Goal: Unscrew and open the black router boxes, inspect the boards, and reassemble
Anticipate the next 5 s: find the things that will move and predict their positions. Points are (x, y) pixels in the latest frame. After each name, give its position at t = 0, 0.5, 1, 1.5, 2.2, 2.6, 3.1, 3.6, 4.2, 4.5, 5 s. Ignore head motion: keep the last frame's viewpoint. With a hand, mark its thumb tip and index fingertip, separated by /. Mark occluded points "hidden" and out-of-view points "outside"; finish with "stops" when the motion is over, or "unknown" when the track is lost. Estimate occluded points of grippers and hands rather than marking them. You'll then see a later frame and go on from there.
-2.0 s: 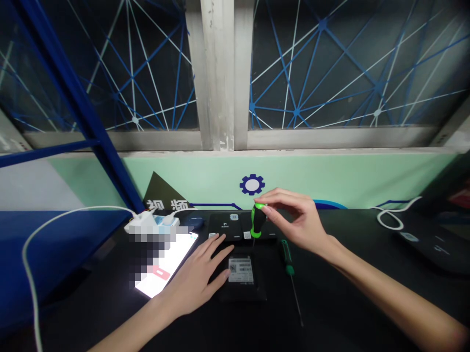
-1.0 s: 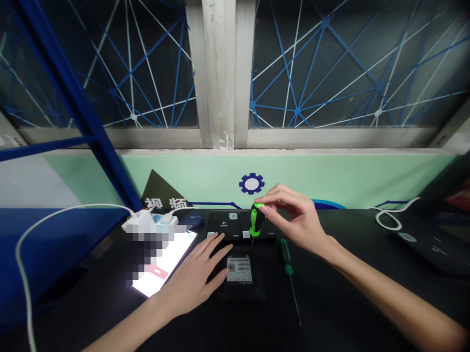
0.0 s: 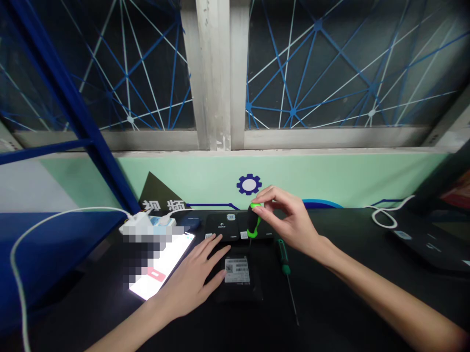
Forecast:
black router box with white label: (238, 276) (238, 276) (238, 276) (238, 276) (238, 276) (238, 276) (233, 286) (233, 281) stops
right hand: (257, 209)/(255, 208) (258, 210)/(259, 210) (254, 213)/(256, 207) (255, 218)/(257, 208) (250, 219)/(247, 204) (251, 222)/(245, 204) (256, 224)/(256, 205) (258, 220)/(258, 205) (260, 214)/(259, 200) (258, 216)/(258, 202) (256, 219)/(256, 204)

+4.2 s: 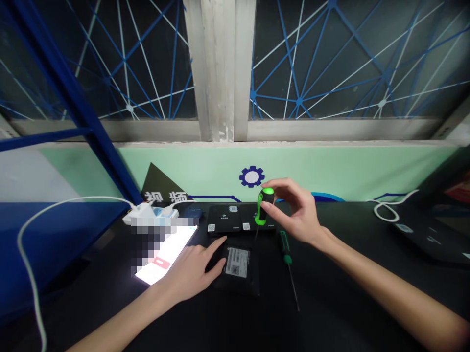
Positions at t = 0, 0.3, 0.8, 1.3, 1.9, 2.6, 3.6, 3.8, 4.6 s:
right hand: (265, 205)/(264, 191) (263, 206)/(263, 192) (261, 210)/(261, 195) (266, 209)/(264, 197) (270, 210)/(267, 200) (269, 184)/(256, 198) (262, 193)/(260, 201) (262, 190)/(263, 197) (253, 191)/(253, 209)

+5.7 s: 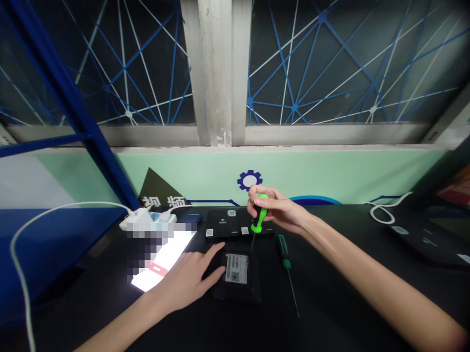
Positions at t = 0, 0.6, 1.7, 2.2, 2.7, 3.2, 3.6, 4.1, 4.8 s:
right hand: (252, 201)/(256, 204) (252, 196)/(251, 210) (255, 196)/(251, 211) (257, 196)/(253, 208) (255, 201)/(260, 203) (254, 195)/(258, 207) (256, 197)/(250, 209) (253, 201)/(254, 205) (250, 236)/(244, 231)

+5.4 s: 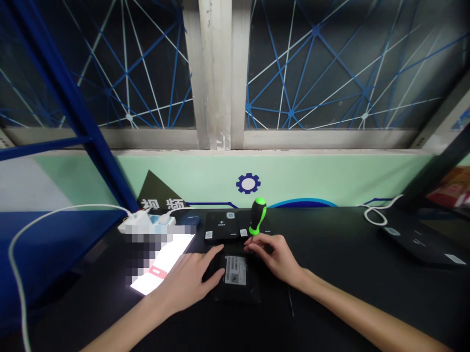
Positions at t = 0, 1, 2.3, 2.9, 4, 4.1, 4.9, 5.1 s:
lime green and black screwdriver: (256, 223) (269, 212) (259, 235) (265, 229) (259, 231) (257, 231) stops
slim dark green screwdriver: (289, 289) (284, 284) (280, 246) stops
left hand: (221, 268)/(222, 246) (224, 268)/(222, 251) (228, 270)/(231, 246) stops
right hand: (249, 245)/(247, 249) (257, 239)/(260, 246) (251, 253)/(245, 250) (251, 249)/(248, 249) (253, 253)/(246, 252) stops

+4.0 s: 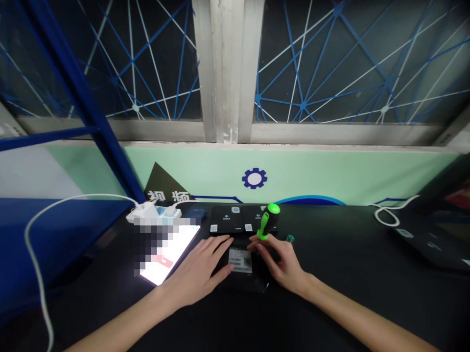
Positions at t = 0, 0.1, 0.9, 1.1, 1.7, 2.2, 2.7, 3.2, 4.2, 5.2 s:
lime green and black screwdriver: (266, 227) (264, 226) (261, 226) (262, 225) (262, 226) (260, 225) (261, 227) (262, 226) (270, 209) (305, 247)
right hand: (259, 247)/(252, 247) (258, 246)/(254, 248) (256, 248)/(251, 246) (256, 246)/(252, 247) (255, 248)/(254, 249) (256, 249)/(252, 249) (255, 249)/(254, 250) (256, 248)/(251, 248) (274, 232)/(284, 251) (309, 255)/(315, 262)

